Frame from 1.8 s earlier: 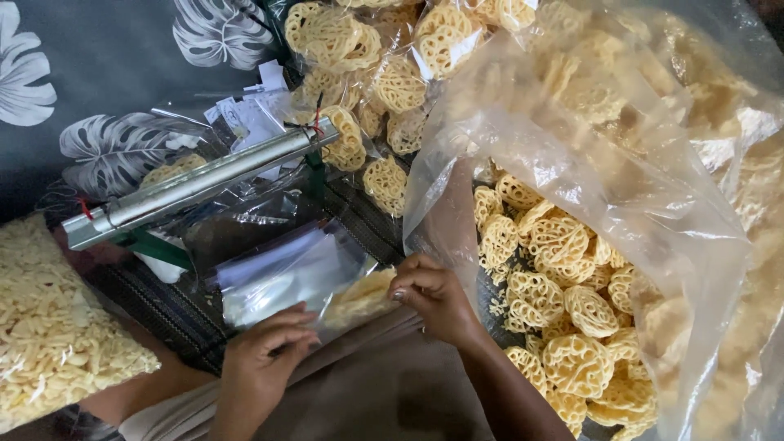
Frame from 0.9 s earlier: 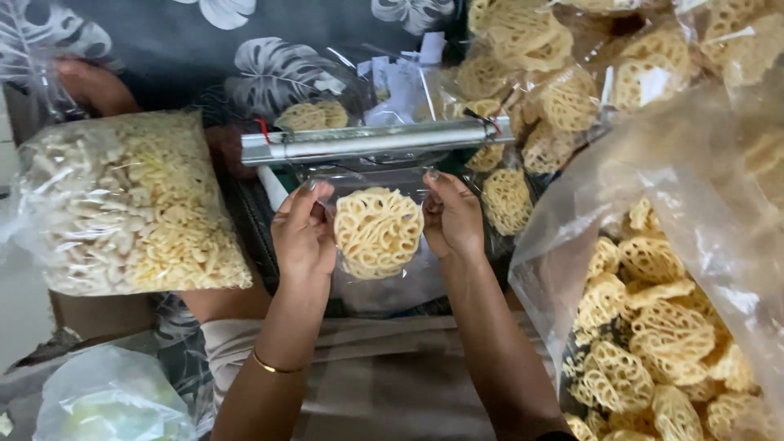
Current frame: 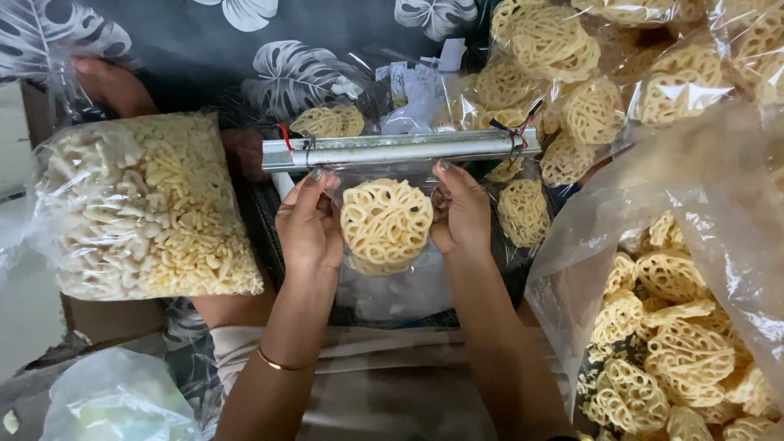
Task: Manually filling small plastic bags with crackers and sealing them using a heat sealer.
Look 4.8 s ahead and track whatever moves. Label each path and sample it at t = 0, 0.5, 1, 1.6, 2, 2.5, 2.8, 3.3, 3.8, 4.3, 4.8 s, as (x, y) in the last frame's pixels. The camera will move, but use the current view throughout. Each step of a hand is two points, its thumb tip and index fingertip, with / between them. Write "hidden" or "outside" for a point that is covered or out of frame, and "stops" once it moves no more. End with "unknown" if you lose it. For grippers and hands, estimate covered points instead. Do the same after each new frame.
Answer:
clear bag filled with crackers: (386, 224) (381, 245) (506, 419) (553, 402) hidden hidden hidden hidden hidden hidden hidden
small clear plastic bag: hidden hidden hidden hidden (433, 272) (438, 276) (489, 340) (567, 381) (533, 402) outside (518, 440)
left hand: (316, 173)/(321, 174) (314, 217)/(309, 210) outside (569, 439)/(553, 361) (448, 285)/(447, 271) (424, 276)/(425, 275) (470, 355)/(495, 347) (546, 353)/(547, 353) (497, 331)/(505, 339) (518, 421)/(534, 371) (497, 397)/(497, 392)
right hand: (441, 165)/(440, 171) (448, 194)/(452, 194) (599, 366)/(594, 319) (555, 405)/(579, 364) outside (525, 335)/(529, 309) (525, 359)/(564, 300) (567, 398)/(640, 352) outside (556, 419)/(556, 422) (584, 316)/(633, 300)

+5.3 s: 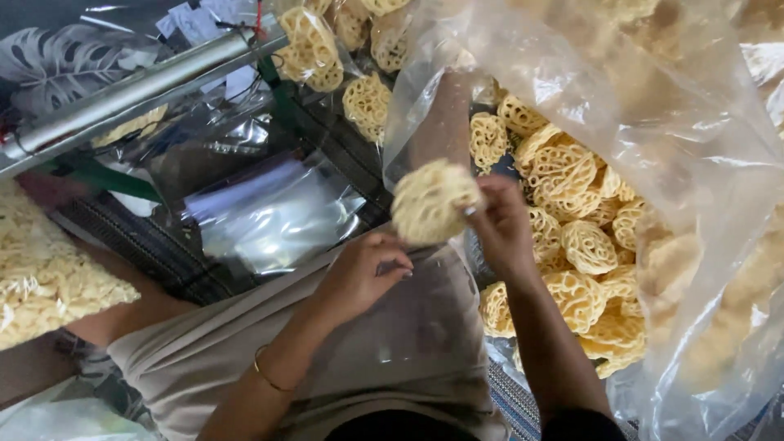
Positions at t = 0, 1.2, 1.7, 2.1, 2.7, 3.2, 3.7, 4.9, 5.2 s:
small clear plastic bag: (414, 312) (337, 219) (404, 304) (396, 306) (355, 317) (353, 303) (297, 263) (179, 197) (167, 187)
round lattice cracker: (434, 202) (309, 219) (369, 348) (362, 337) (320, 339) (329, 336) hidden (151, 234) (139, 224)
round lattice cracker: (486, 138) (483, 127) (355, 245) (342, 230) (287, 326) (327, 302) (211, 287) (85, 188) (70, 173)
left hand: (403, 270)/(405, 267) (330, 278)/(333, 262) (373, 325)/(378, 313) (369, 302)/(372, 296) (355, 282)/(350, 258) (324, 265)/(332, 253) (235, 264)/(237, 272) (77, 183)/(81, 186) (57, 168)/(67, 174)
right hand: (465, 209)/(478, 183) (495, 140)/(514, 132) (443, 203)/(429, 170) (396, 200)/(379, 177) (373, 286)/(348, 287) (372, 260)/(371, 252) (358, 201)/(354, 217) (205, 111)/(215, 116) (198, 98)/(211, 107)

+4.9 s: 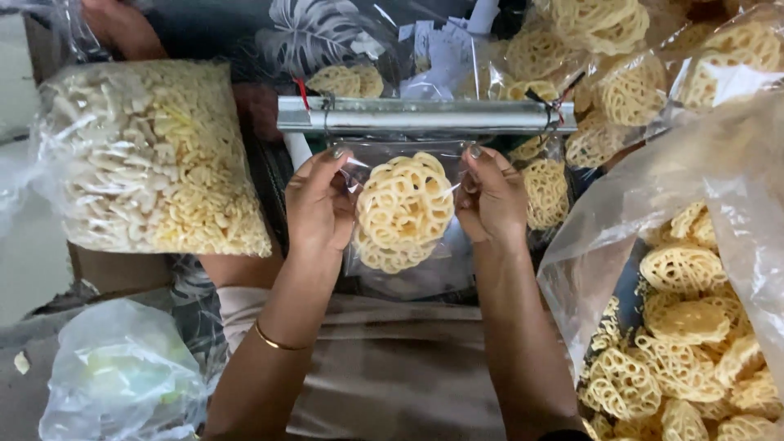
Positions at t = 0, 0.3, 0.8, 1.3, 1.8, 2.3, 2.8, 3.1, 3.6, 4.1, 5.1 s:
small clear plastic bag: (404, 208) (398, 193) (401, 189) (405, 197) (427, 295) (515, 323) hidden hidden hidden hidden hidden
small clear plastic bag: hidden hidden hidden hidden hidden hidden (416, 249) (459, 255) (514, 368) (570, 406) (576, 419)
round lattice cracker: (394, 245) (388, 231) (391, 228) (394, 237) (453, 301) (517, 373) hidden hidden hidden hidden hidden
round lattice cracker: (405, 200) (401, 185) (404, 179) (407, 187) (415, 293) (519, 306) hidden hidden hidden hidden hidden
left hand: (339, 156)/(339, 159) (336, 137)/(334, 143) (335, 128)/(336, 134) (337, 142)/(336, 145) (360, 295)/(366, 299) (490, 313)/(478, 248) (417, 258)/(410, 264) (443, 258)/(449, 253) (518, 316)/(518, 325) (550, 323)/(556, 328) (548, 379)/(553, 376)
right hand: (471, 151)/(471, 157) (468, 135)/(468, 145) (471, 127)/(470, 138) (473, 136)/(473, 145) (510, 262)/(501, 256) (523, 339)/(566, 260) (596, 312)/(610, 263) (548, 305)/(561, 269) (548, 360)/(586, 311) outside (693, 336)/(744, 326)

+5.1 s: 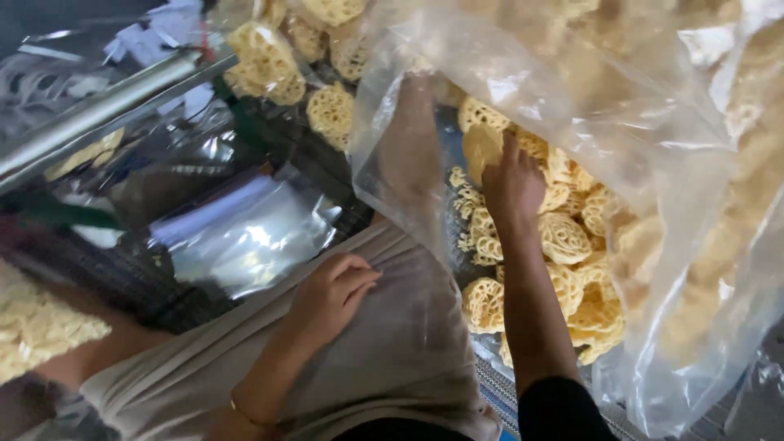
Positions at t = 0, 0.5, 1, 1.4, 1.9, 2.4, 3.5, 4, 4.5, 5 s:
small clear plastic bag: (410, 300) (411, 314) (411, 321) (326, 289) (430, 303) (396, 327) (358, 304) (311, 285) (274, 251) (185, 250)
round lattice cracker: (483, 153) (412, 278) (403, 307) (346, 266) (425, 305) (390, 348) (362, 317) (315, 306) (268, 295) (220, 284)
round lattice cracker: (562, 236) (562, 236) (562, 236) (571, 233) (528, 182) (405, 290) (358, 301) (312, 285) (278, 249) (182, 240)
left hand: (372, 285)/(375, 279) (381, 301)/(387, 297) (376, 295)/(386, 290) (307, 348)/(314, 336) (390, 329)/(401, 324) (389, 299)/(390, 287) (325, 293)/(324, 289) (257, 295)/(275, 278) (217, 282)/(209, 276) (71, 244)/(78, 246)
right hand: (494, 167)/(514, 134) (419, 258)/(410, 246) (495, 240)/(514, 196) (576, 238)/(577, 232) (550, 206)/(621, 137) (419, 270)/(387, 254) (391, 274)/(387, 279) (366, 245)/(346, 242) (301, 208)/(304, 206) (208, 158)/(214, 162)

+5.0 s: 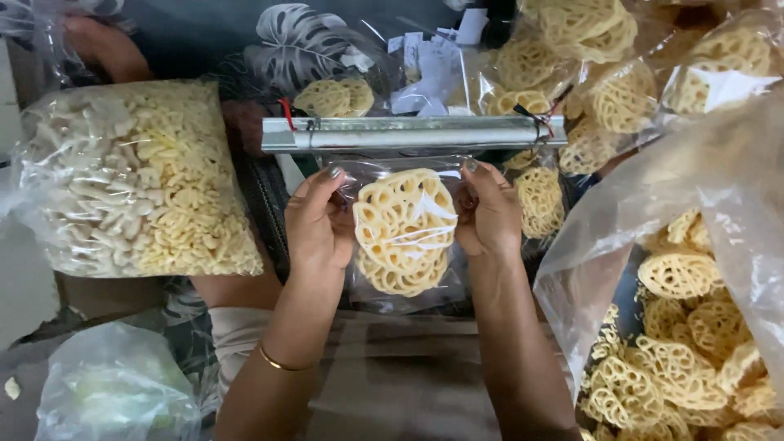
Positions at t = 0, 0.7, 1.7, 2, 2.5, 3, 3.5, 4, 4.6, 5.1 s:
small clear plastic bag: (403, 227) (399, 222) (424, 300) (482, 342) hidden hidden hidden hidden hidden hidden
small clear plastic bag: hidden hidden hidden hidden (444, 263) (472, 271) (537, 382) (475, 401) outside (562, 437)
round lattice cracker: (404, 217) (399, 214) (425, 300) (482, 352) hidden hidden hidden hidden hidden hidden
round lattice cracker: (626, 390) (626, 390) (626, 390) (626, 390) (626, 390) (626, 390) (626, 390) (626, 390) (626, 390) (645, 363)
left hand: (335, 174)/(334, 176) (331, 163)/(329, 166) (393, 323)/(396, 322) (409, 331)/(400, 317) (443, 279)/(441, 275) (457, 283)/(466, 282) (471, 313)/(484, 338) (505, 335)/(509, 343) outside (542, 398)/(550, 389)
right hand: (468, 167)/(469, 172) (465, 158)/(465, 165) (455, 292)/(441, 287) (502, 386)/(522, 271) (722, 306)/(678, 218) (557, 347)/(585, 302) outside outside outside (637, 391)/(649, 366)

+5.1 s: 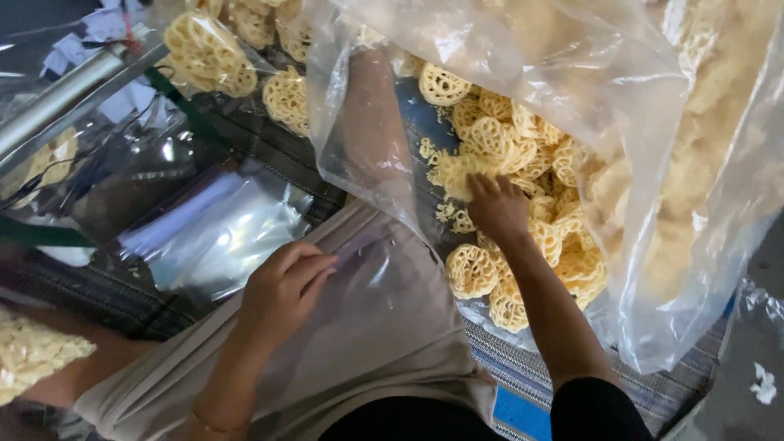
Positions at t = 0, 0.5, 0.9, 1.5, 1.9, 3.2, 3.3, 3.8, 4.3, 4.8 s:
small clear plastic bag: (368, 288) (362, 288) (360, 294) (174, 248) (228, 277) (316, 329) (321, 314) (310, 303) (310, 343) (330, 342)
round lattice cracker: (466, 174) (363, 203) (357, 265) (192, 245) (243, 280) (330, 339) (340, 331) (325, 319) (338, 356) (354, 355)
round lattice cracker: (500, 145) (500, 145) (500, 145) (488, 150) (347, 171) (304, 280) (304, 264) (300, 261) (290, 318) (316, 339)
left hand: (330, 272)/(331, 260) (338, 267)/(346, 264) (335, 292)/(346, 285) (185, 291)/(184, 283) (233, 316)/(244, 314) (316, 356)/(299, 293) (327, 346)/(308, 295) (302, 328)/(291, 284) (319, 339)/(307, 302) (322, 321)/(320, 295)
right hand: (478, 198)/(470, 173) (392, 202)/(378, 168) (365, 235)/(352, 225) (495, 160)/(488, 135) (378, 170)/(414, 130) (321, 255)/(287, 264) (317, 242)/(288, 241) (297, 232)/(279, 228) (274, 303)/(270, 288) (297, 306)/(296, 313)

